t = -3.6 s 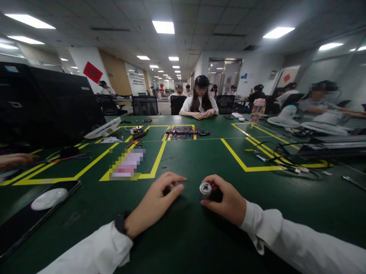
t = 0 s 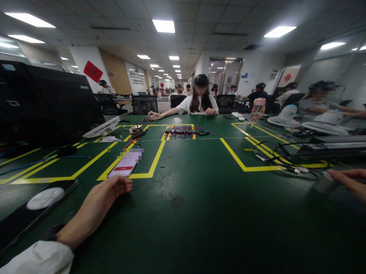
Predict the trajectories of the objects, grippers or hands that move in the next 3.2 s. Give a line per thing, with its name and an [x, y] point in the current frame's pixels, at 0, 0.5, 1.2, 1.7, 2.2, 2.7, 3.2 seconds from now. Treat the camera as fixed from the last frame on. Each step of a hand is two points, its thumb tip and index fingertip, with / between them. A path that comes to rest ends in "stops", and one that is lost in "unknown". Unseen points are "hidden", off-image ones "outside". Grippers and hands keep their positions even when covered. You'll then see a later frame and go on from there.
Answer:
silver cylindrical motor: [324, 184] [324, 184] [320, 178] [204, 192] [204, 193] [205, 192] [234, 179]
small metal gear: hidden hidden hidden hidden hidden [201, 179] [197, 196]

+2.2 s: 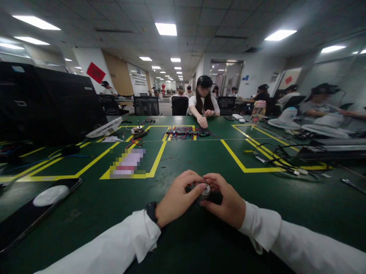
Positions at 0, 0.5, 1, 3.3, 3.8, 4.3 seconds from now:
silver cylindrical motor: [205, 193] [206, 192] [234, 180] [318, 185] [318, 185] [293, 177]
small metal gear: hidden [202, 179] [195, 197] stops
left hand: [205, 184]/[207, 185] [198, 178]/[202, 180] [195, 185]/[200, 183] [138, 178]/[140, 181] stops
right hand: [203, 203]/[203, 178] [205, 203]/[203, 182] [231, 183]/[235, 170] unknown

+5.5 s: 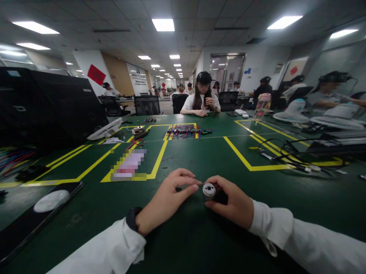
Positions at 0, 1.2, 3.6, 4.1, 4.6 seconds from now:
silver cylindrical motor: [209, 193] hidden [317, 181] [317, 181] [302, 173]
left hand: [197, 188]/[203, 186] [136, 181]/[140, 184] stops
right hand: [208, 205]/[204, 188] [284, 182]/[290, 170] unknown

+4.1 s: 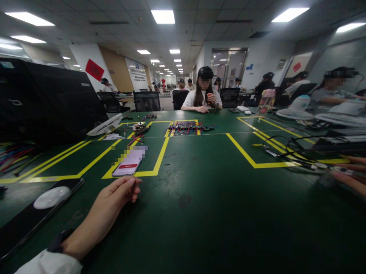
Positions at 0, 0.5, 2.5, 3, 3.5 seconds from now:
silver cylindrical motor: [328, 179] [312, 170] [208, 194] [288, 161] hidden

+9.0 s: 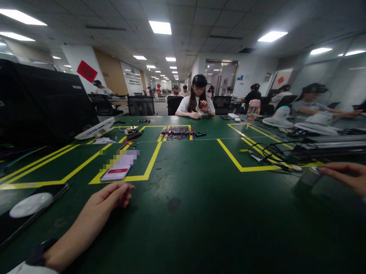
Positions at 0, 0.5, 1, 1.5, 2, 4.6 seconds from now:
silver cylindrical motor: [310, 177] [310, 177] [310, 177] [310, 177] [297, 168] hidden
right hand: [319, 171]/[323, 168] [307, 166]/[317, 167] [304, 166]/[319, 169] [309, 165]/[317, 168] [290, 174]/[299, 165] [270, 182]/[271, 166]

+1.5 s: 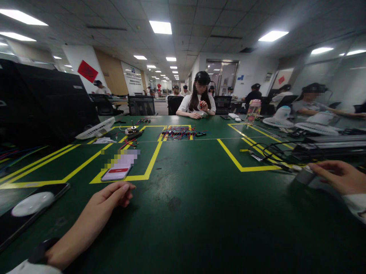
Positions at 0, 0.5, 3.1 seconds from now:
silver cylindrical motor: [305, 177] [298, 168] hidden
right hand: [310, 166]/[319, 168] [291, 174]/[301, 165] [271, 183]/[273, 167]

